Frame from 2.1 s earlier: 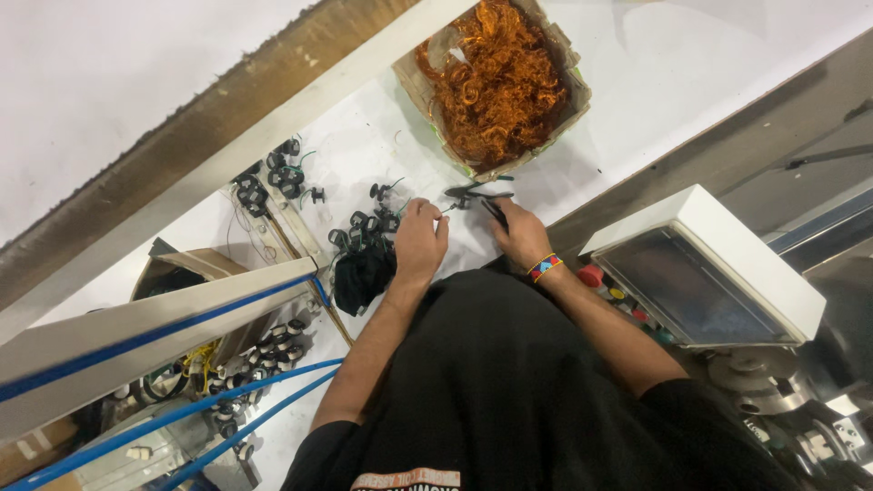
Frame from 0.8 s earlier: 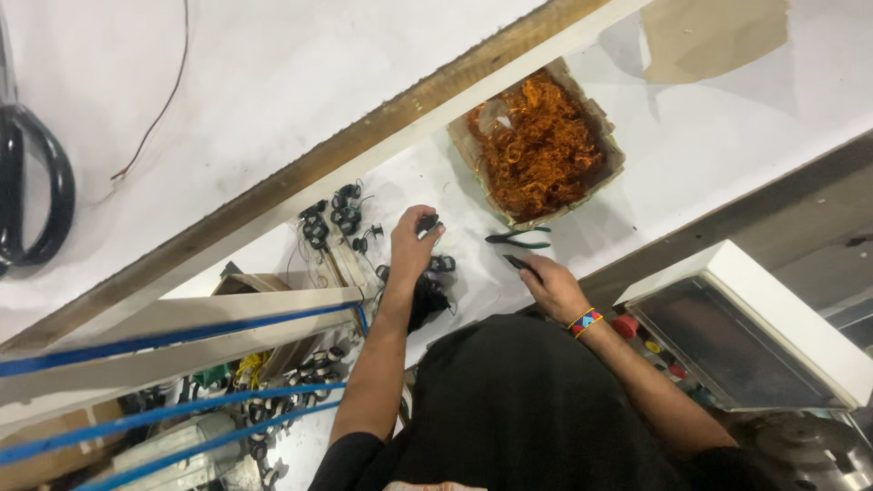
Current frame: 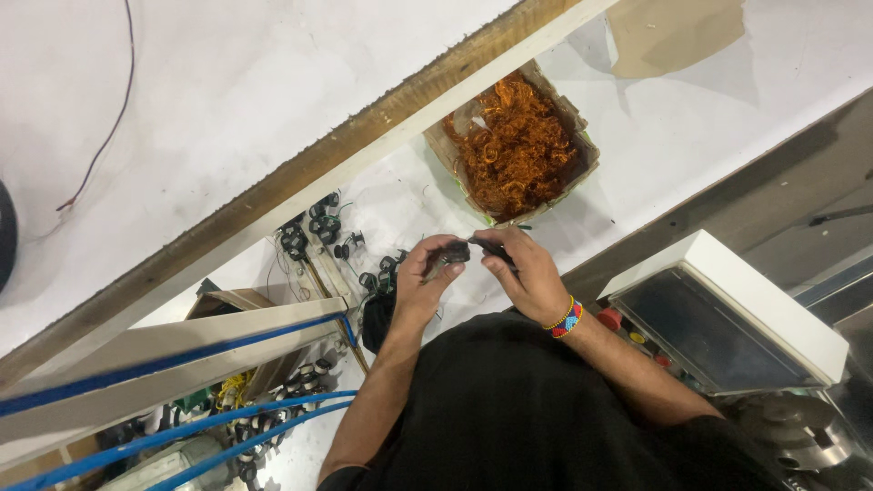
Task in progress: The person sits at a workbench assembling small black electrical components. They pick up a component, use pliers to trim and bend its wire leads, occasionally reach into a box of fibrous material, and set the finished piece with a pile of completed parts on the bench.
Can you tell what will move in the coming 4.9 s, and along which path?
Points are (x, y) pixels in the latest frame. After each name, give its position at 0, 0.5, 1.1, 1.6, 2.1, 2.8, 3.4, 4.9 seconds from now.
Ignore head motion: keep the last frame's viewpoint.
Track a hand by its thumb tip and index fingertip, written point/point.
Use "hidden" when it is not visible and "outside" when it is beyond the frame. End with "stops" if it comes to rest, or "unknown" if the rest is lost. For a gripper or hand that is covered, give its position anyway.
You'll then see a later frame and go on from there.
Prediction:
black-handled knife: (491, 248) (473, 253) (482, 236) (484, 220) (489, 230) (492, 252) (486, 263) (482, 280)
small black coil bobbin with wire leads: (454, 252) (441, 238) (443, 237) (449, 225) (452, 237) (450, 246) (473, 268) (476, 277)
left hand: (462, 265)/(453, 236) (435, 251)/(433, 228) (444, 251)/(439, 224) (453, 238)/(444, 212) (453, 247)/(445, 219) (456, 251)/(453, 240) (460, 270)/(460, 267) (467, 281)/(472, 283)
right hand: (483, 261)/(482, 240) (473, 260)/(471, 244) (482, 244)/(483, 228) (464, 234)/(466, 217) (471, 241)/(475, 229) (479, 262)/(484, 249) (479, 275)/(480, 256) (494, 292)/(491, 280)

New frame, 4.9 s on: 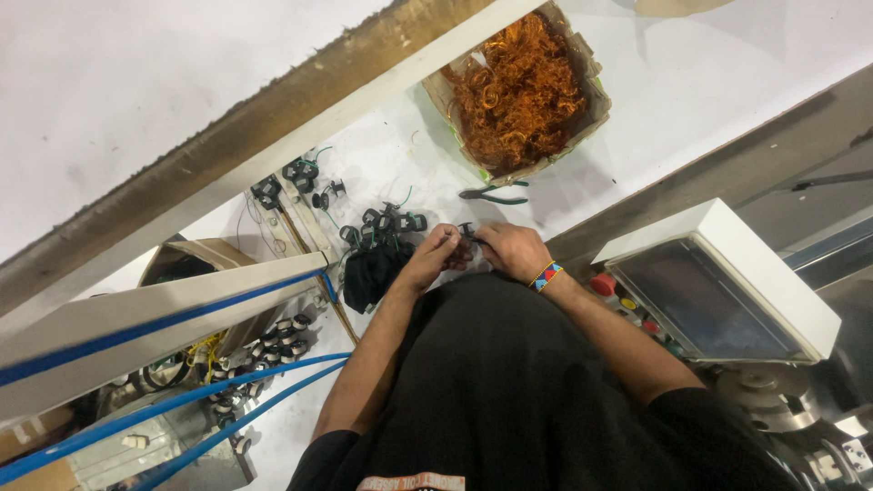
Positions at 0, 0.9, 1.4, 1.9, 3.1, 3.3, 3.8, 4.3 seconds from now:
black-handled knife: (472, 236) (477, 229) (490, 223) (483, 239) (489, 228) (506, 222) (491, 221) (506, 209)
small black coil bobbin with wire leads: (465, 232) (463, 222) (462, 225) (463, 227) (460, 228) (454, 231) (468, 223) (476, 206)
left hand: (455, 236)/(460, 237) (466, 236)/(466, 238) (461, 244)/(463, 245) (450, 232)/(454, 232) (456, 244)/(453, 240) (458, 246)/(440, 229) (462, 234)/(457, 223) (476, 225)/(465, 194)
right hand: (484, 249)/(482, 236) (487, 237)/(486, 230) (487, 229)/(494, 217) (478, 246)/(484, 231) (478, 235)/(486, 226) (490, 231)/(500, 216) (476, 237)/(481, 213) (486, 217)/(485, 191)

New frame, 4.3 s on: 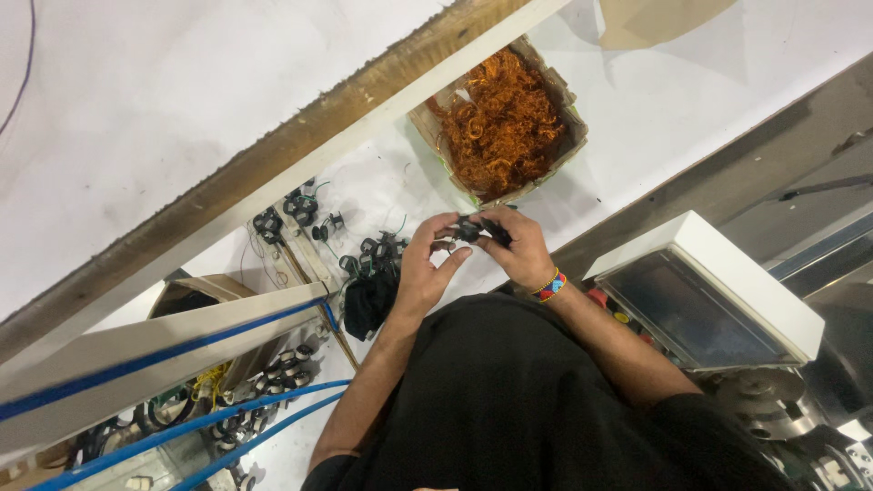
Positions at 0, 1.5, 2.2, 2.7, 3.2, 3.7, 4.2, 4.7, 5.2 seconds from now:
black-handled knife: (495, 232) (477, 244) (486, 249) (484, 249) (478, 253) (478, 254) (475, 260) (477, 258) (500, 245)
small black coil bobbin with wire leads: (467, 230) (455, 242) (449, 245) (452, 249) (458, 252) (457, 255) (459, 257) (458, 256) (450, 248)
left hand: (467, 248)/(455, 220) (457, 253)/(456, 229) (457, 254)/(451, 231) (459, 257)/(453, 234) (461, 262)/(457, 238) (456, 264)/(458, 246) (458, 264)/(459, 248) (460, 262)/(459, 247) (454, 254)/(449, 236)
right hand: (477, 241)/(474, 217) (480, 251)/(478, 238) (482, 256)/(484, 244) (478, 257)/(480, 243) (483, 258)/(479, 242) (483, 260)/(484, 251) (477, 266)/(480, 259) (479, 263)/(481, 256) (494, 249)/(497, 240)

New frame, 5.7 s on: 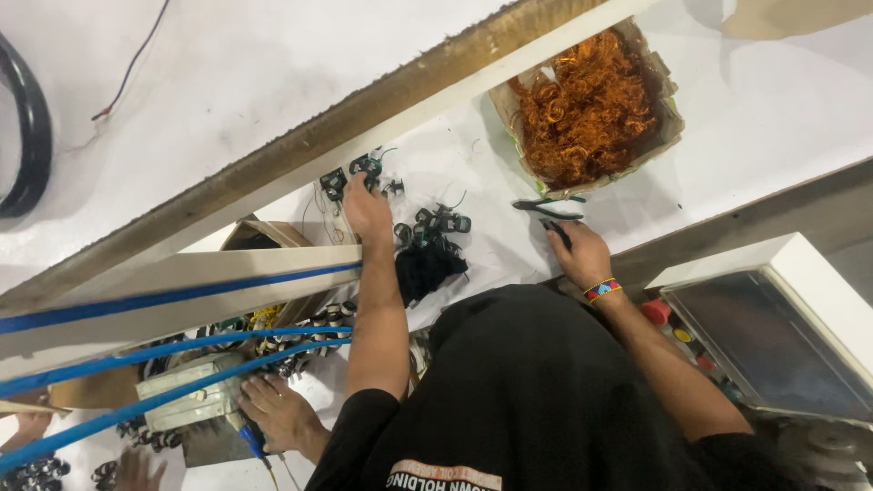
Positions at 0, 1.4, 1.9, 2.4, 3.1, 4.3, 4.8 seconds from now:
black-handled knife: (557, 232) (552, 234) (558, 236) (508, 230) (548, 235) (479, 236) (497, 237)
small black coil bobbin with wire leads: hidden hidden (436, 190) (472, 205) (533, 232) (457, 223) (491, 217)
left hand: (375, 188)/(363, 169) (431, 205)/(421, 195) (446, 191)/(443, 183) (495, 220)/(489, 189) (517, 230)/(516, 220) (451, 217)/(453, 203) (490, 226)/(486, 204)
right hand: (550, 234)/(556, 227) (544, 238)/(551, 230) (551, 238)/(557, 230) (522, 231)/(521, 207) (533, 242)/(536, 218) (527, 240)/(529, 218) (528, 234)/(537, 208)

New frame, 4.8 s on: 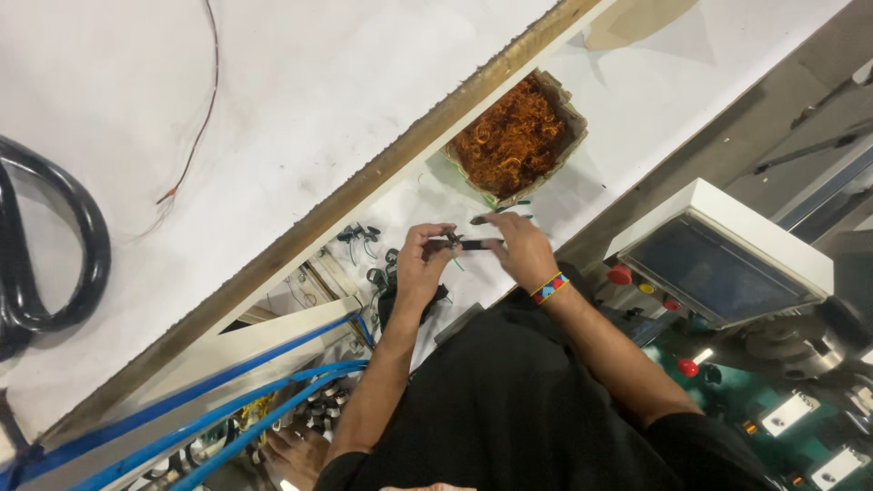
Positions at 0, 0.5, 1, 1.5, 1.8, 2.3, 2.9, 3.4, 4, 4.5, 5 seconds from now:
green-handled cutting pliers: (496, 214) (500, 221) (507, 229) (489, 243) (488, 245) (490, 246) (490, 249) (492, 249) (517, 193) (457, 223) (458, 231)
small black coil bobbin with wire leads: (450, 239) (435, 235) (444, 232) (451, 233) (451, 234) (451, 235) (458, 239) (462, 240) (438, 219) (420, 222) (430, 229)
left hand: (452, 248)/(442, 229) (442, 244)/(438, 220) (438, 244)/(443, 220) (449, 247)/(449, 219) (452, 248)/(451, 221) (453, 250)/(451, 221) (456, 254)/(463, 226) (459, 254)/(466, 226) (446, 226)/(436, 204) (416, 234)/(416, 207) (425, 238)/(429, 211)
right hand: (487, 245)/(488, 220) (506, 231)/(511, 228) (509, 254)/(504, 237) (508, 252)/(488, 215) (508, 252)/(487, 220) (513, 253)/(491, 221) (515, 257)/(492, 233) (508, 257)/(499, 244) (519, 200)/(517, 178) (468, 239)/(452, 207) (467, 245)/(459, 222)

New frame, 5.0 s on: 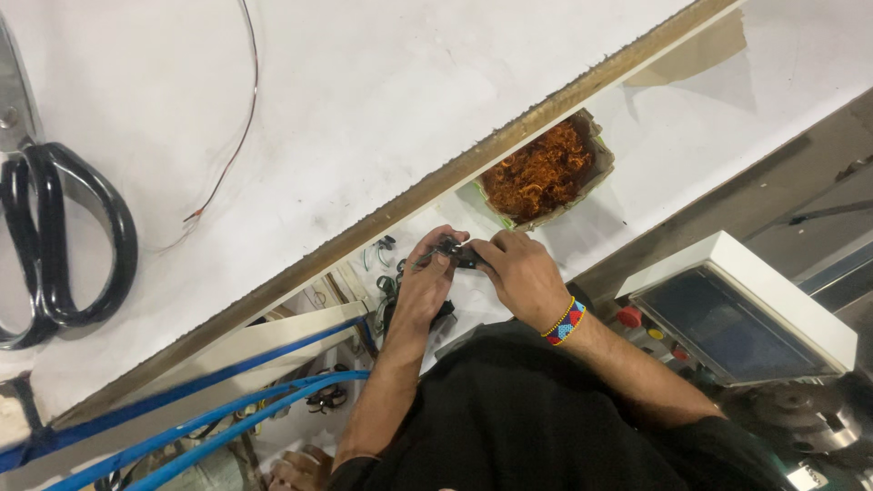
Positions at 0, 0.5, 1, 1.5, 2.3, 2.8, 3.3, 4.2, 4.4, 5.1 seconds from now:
green-handled cutting pliers: (472, 255) (476, 258) (475, 260) (487, 263) (521, 225) (482, 244) (482, 248) (512, 245) (518, 224) (483, 249)
small black coil bobbin with wire leads: (446, 247) (448, 249) (448, 250) (464, 244) (433, 235) (453, 236) (453, 240) (438, 255) (442, 244) (455, 241)
left hand: (440, 256)/(447, 229) (440, 258)/(449, 232) (440, 259)/(451, 233) (463, 254)/(466, 232) (432, 243)/(428, 222) (450, 252)/(461, 233) (450, 256)/(462, 235) (435, 246)/(437, 230) (437, 254)/(437, 233) (453, 257)/(463, 238)
right hand: (479, 268)/(475, 246) (483, 271)/(477, 246) (482, 270)/(483, 258) (490, 271)/(492, 260) (521, 239)/(521, 218) (494, 253)/(477, 231) (499, 254)/(485, 242) (498, 246)/(502, 240) (518, 234)/(519, 213) (491, 257)/(486, 241)

